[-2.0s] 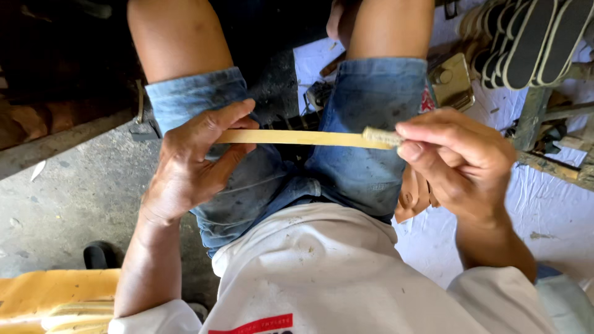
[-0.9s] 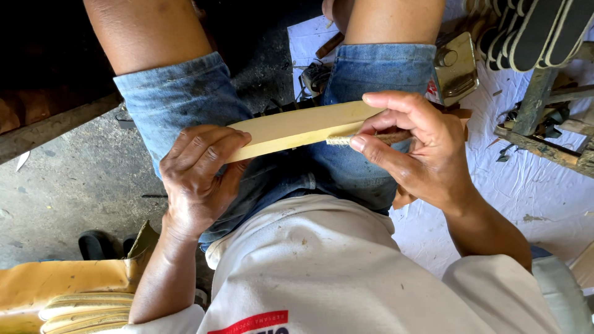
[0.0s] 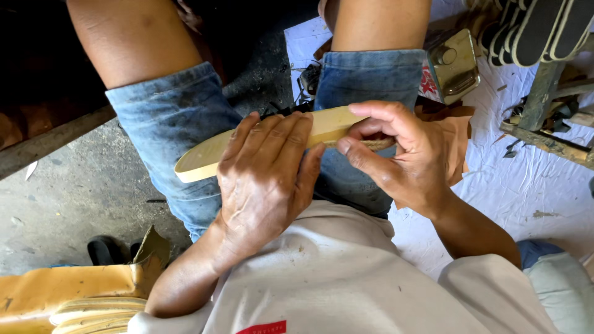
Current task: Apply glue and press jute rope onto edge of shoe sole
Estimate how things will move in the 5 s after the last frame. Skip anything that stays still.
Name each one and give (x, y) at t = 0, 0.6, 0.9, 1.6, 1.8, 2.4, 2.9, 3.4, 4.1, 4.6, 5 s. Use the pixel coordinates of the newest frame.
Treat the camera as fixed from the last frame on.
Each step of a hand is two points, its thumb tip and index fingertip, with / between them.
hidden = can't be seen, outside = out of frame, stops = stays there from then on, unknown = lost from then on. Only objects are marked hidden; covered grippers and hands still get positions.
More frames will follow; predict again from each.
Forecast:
pale yellow shoe sole: (274, 137) (285, 128) (286, 126) (284, 128) (283, 125) (286, 133) (295, 124) (294, 127) (281, 135) (233, 168) (197, 186)
braided jute rope: (357, 144) (357, 138) (357, 134) (356, 131) (360, 128) (372, 132) (381, 132) (390, 129) (361, 133) (304, 188) (283, 215)
left hand: (322, 143)/(309, 117) (322, 134)/(319, 123) (321, 131)/(318, 123) (324, 128)/(315, 110) (330, 126)/(318, 115) (328, 129)/(333, 113) (353, 130)/(342, 109) (351, 129)/(342, 113) (327, 134)/(334, 117) (295, 206)/(270, 157) (256, 234)/(276, 156)
right hand: (342, 144)/(354, 110) (359, 145)/(377, 106) (357, 138)/(372, 101) (356, 131)/(360, 100) (339, 130)/(351, 103) (361, 141)/(382, 92) (378, 138)/(401, 102) (370, 132)/(389, 97) (373, 137)/(394, 96) (334, 192)/(339, 155) (303, 219)/(302, 184)

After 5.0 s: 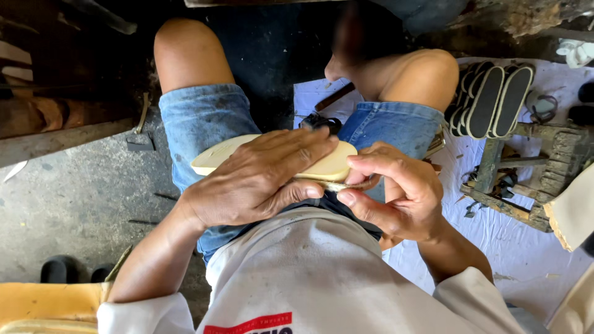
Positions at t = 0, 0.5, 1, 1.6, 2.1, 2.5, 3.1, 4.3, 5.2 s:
pale yellow shoe sole: (274, 156) (278, 149) (276, 148) (306, 141) (303, 134) (304, 131) (301, 125) (357, 114) (349, 117)
braided jute rope: (334, 186) (342, 172) (361, 157) (362, 171) (355, 166) (351, 165) (342, 162) (393, 160) (382, 161)
left hand: (314, 196)/(334, 141) (323, 180)/(342, 137) (335, 189)/(334, 131) (353, 173)/(355, 140) (338, 166)/(345, 139) (337, 165)/(345, 140) (333, 158)/(338, 144) (375, 175)/(388, 129) (350, 178)/(361, 140)
right hand: (344, 195)/(352, 162) (348, 176)/(366, 160) (345, 156)/(349, 142) (377, 179)/(388, 155) (369, 174)/(385, 154) (367, 164)/(375, 146) (345, 159)/(347, 151) (396, 176)/(418, 144) (384, 170)/(401, 137)

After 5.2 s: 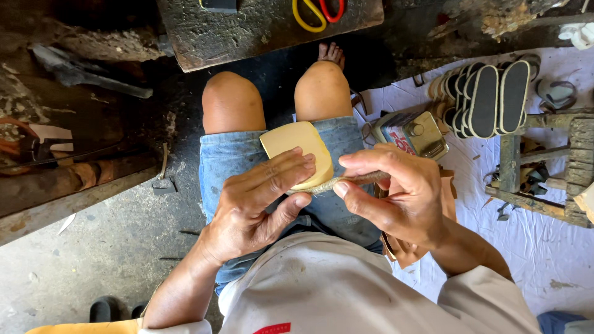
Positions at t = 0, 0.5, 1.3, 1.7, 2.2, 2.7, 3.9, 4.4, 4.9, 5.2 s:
pale yellow shoe sole: (296, 151) (294, 152) (318, 130) (310, 193) (301, 165) (305, 156) (319, 171) (322, 169) (325, 166) (319, 166)
braided jute rope: (332, 183) (321, 186) (348, 132) (334, 171) (333, 165) (320, 156) (304, 209) (304, 206) stops
left hand: (304, 201)/(310, 168) (306, 195)/(308, 172) (300, 145)/(314, 117) (316, 172)/(334, 174) (284, 126)/(294, 138) (317, 164)/(319, 154) (284, 217)/(292, 190) (289, 210)/(292, 192) (288, 205)/(295, 189) (279, 206)/(285, 188)
right hand: (339, 190)/(346, 161) (329, 185)/(326, 160) (375, 117)/(357, 106) (343, 164)/(338, 171) (314, 106)/(318, 120) (333, 148)/(324, 139) (316, 214)/(324, 199) (314, 204)/(319, 193) (305, 205)/(313, 186) (314, 206)/(323, 190)

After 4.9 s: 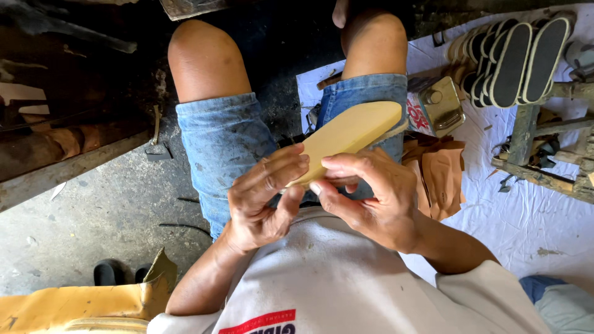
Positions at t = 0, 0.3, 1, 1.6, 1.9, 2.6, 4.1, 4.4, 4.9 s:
pale yellow shoe sole: (342, 142) (334, 141) (337, 140) (338, 139) (338, 138) (339, 127) (299, 150) stops
braided jute rope: (314, 185) (314, 183) (314, 179) (320, 184) (313, 175) (307, 167) (287, 174) stops
left hand: (297, 187)/(305, 168) (286, 187)/(293, 166) (290, 194)/(294, 169) (303, 190)/(295, 166) (296, 183)/(291, 163) (298, 171)/(295, 158) (267, 183)/(265, 161) (266, 181)/(266, 162) (275, 180)/(268, 164)
right hand: (317, 186)/(327, 165) (327, 188)/(339, 171) (328, 179)/(336, 168) (336, 198)/(343, 194) (325, 174)/(335, 164) (310, 157)/(314, 150) (300, 175)/(303, 146) (298, 170)/(299, 147) (299, 166)/(299, 145)

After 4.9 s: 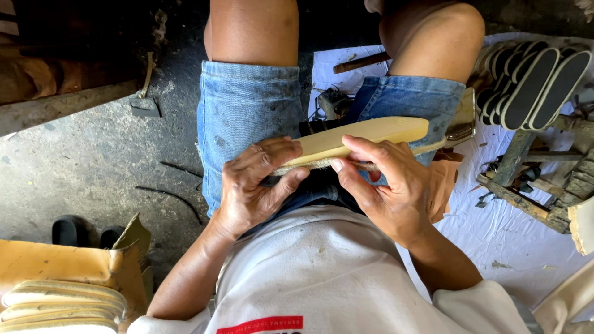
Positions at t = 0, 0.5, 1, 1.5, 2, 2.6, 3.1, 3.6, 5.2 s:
pale yellow shoe sole: (339, 141) (337, 139) (339, 147) (340, 145) (342, 144) (336, 140) (329, 142) (330, 146) (366, 130)
braided jute rope: (322, 164) (322, 163) (335, 174) (340, 170) (341, 166) (328, 161) (317, 167) (321, 163) (432, 165)
metal Fox glue can: (462, 117) (462, 117) (462, 117) (462, 117) (462, 117) (462, 117) (462, 117) (462, 117) (439, 114)
left hand: (307, 172)/(302, 152) (311, 167)/(302, 155) (315, 177)/(318, 151) (319, 174)/(316, 150) (319, 170)/(317, 152) (313, 167)/(315, 148) (275, 177)/(285, 157) (305, 179)/(299, 146) (402, 175)/(406, 166)
right hand: (336, 161)/(345, 138) (331, 154)/(340, 137) (332, 182)/(342, 158) (359, 170)/(368, 149) (357, 160)/(367, 144) (335, 159)/(344, 144) (335, 158)/(335, 149) (337, 157)/(343, 147) (435, 111)/(479, 109)

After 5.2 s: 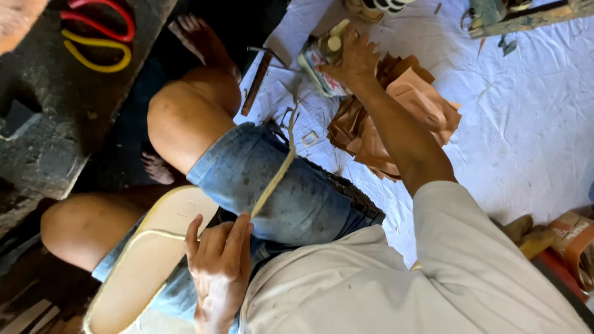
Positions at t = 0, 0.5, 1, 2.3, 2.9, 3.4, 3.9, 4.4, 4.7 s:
pale yellow shoe sole: (148, 260) (168, 260) (177, 260) (177, 276) (171, 269) (164, 275) (165, 269) (168, 263) (164, 264)
braided jute rope: (274, 183) (242, 209) (219, 229) (256, 240) (194, 277) (186, 281) (186, 266) stops
metal Fox glue can: (329, 60) (344, 46) (341, 57) stops
right hand: (319, 67)/(350, 23) (327, 35)/(370, 10) (278, 150)/(262, 129) (323, 175)/(324, 105) (205, 272)/(199, 271) (196, 275)/(181, 267) (199, 255)/(187, 245) (199, 245)/(189, 249) (197, 243)/(187, 248)

